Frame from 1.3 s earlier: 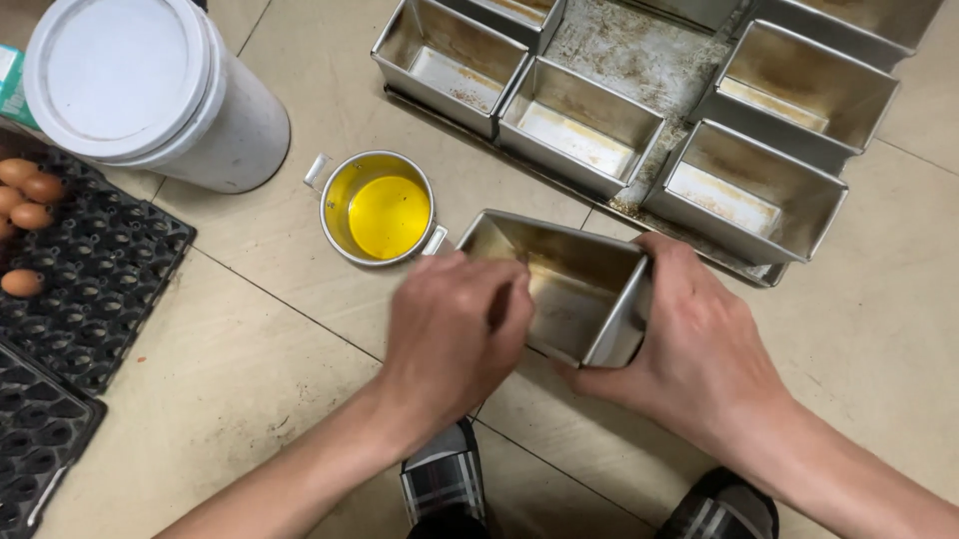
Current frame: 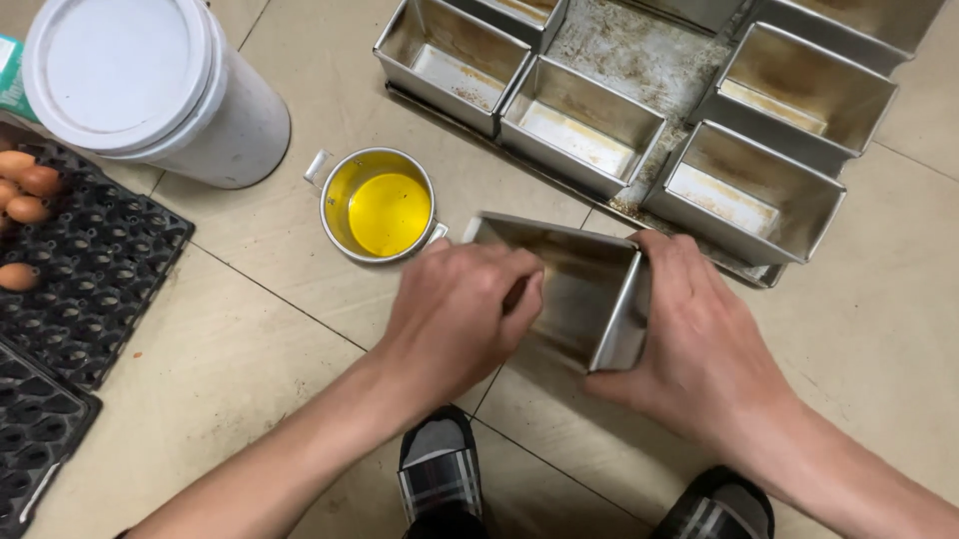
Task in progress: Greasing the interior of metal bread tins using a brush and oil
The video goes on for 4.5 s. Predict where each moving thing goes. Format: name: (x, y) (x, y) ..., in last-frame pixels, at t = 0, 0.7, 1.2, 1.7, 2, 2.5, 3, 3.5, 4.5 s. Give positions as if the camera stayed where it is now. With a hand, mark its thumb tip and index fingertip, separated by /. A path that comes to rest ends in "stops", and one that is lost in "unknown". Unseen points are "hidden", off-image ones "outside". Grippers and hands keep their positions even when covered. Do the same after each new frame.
rectangular metal bread tin: (566, 290) (729, 173) (724, 165) (680, 195) (694, 198) (710, 195) (656, 207) (666, 199) (673, 195)
wooden-handled pastry brush: (515, 292) (743, 310) (776, 363) (705, 303) (705, 299) (733, 364) (686, 352) (675, 305) (338, 181)
left hand: (519, 265)/(519, 286) (739, 367)/(758, 320) (723, 440)/(798, 374) (724, 358)/(753, 313) (709, 365)/(734, 327) (727, 370)/(725, 356) (720, 332)/(686, 354) (702, 309)/(700, 321) (355, 184)/(361, 182)
right hand: (592, 385)/(642, 233) (703, 279)/(827, 277) (687, 296)/(846, 268) (731, 300)/(820, 289) (720, 307)/(831, 291) (710, 285)/(830, 279) (702, 303)/(794, 297) (707, 290)/(801, 290) (655, 305)/(784, 236)

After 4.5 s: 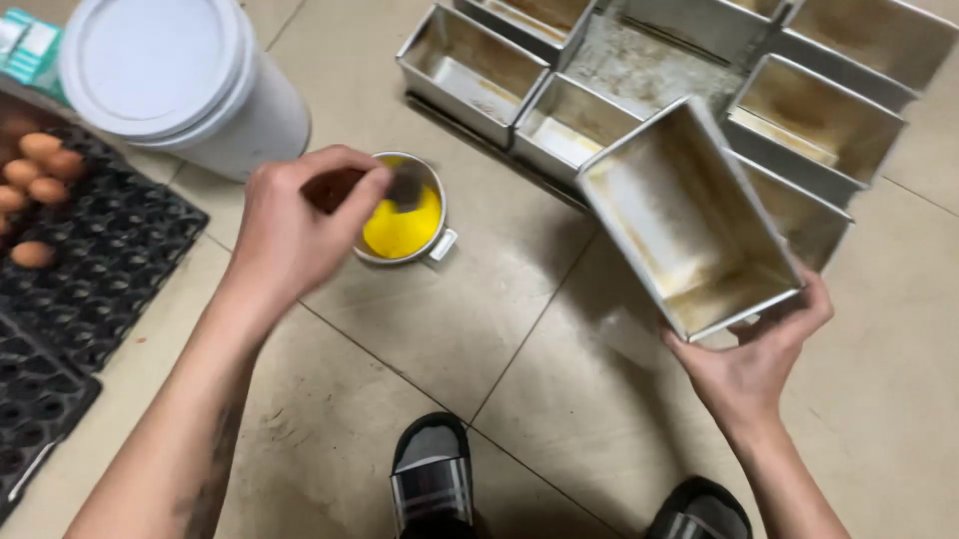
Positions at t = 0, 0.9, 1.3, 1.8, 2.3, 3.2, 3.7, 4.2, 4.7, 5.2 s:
rectangular metal bread tin: (689, 219) (586, 284) (602, 284) (559, 281) (577, 277) (580, 281) (578, 286) (566, 280) (588, 279) (596, 271)
wooden-handled pastry brush: (372, 186) (326, 178) (455, 255) (596, 335) (601, 364) (610, 396) (586, 368) (604, 356) (557, 338) (524, 351)
left hand: (388, 190)/(393, 188) (324, 178)/(331, 166) (455, 268)/(474, 247) (582, 368)/(583, 367) (594, 383)/(609, 370) (591, 429)/(613, 417) (579, 389)/(593, 383) (591, 386)/(606, 379) (551, 356)/(580, 342) (516, 364)/(540, 357)
right hand: (666, 324)/(796, 265) (610, 371)/(680, 273) (644, 367)/(686, 259) (614, 375)/(645, 293) (620, 363)/(670, 283) (616, 368)/(676, 287) (616, 367)/(679, 293) (606, 370)/(676, 295) (619, 359)/(685, 290) (626, 348)/(687, 271)

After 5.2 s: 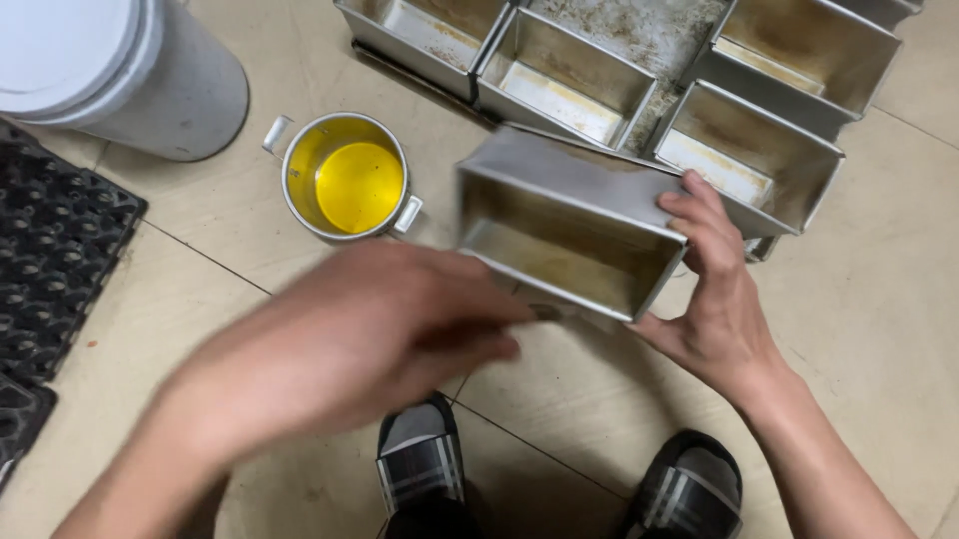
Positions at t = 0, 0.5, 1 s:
wooden-handled pastry brush: (494, 320) (317, 167) (255, 140)
left hand: (486, 336)/(513, 325) (316, 156)/(322, 162) (251, 127)/(263, 119)
right hand: (608, 301)/(670, 214) (625, 306)/(682, 184) (621, 307)/(679, 192)

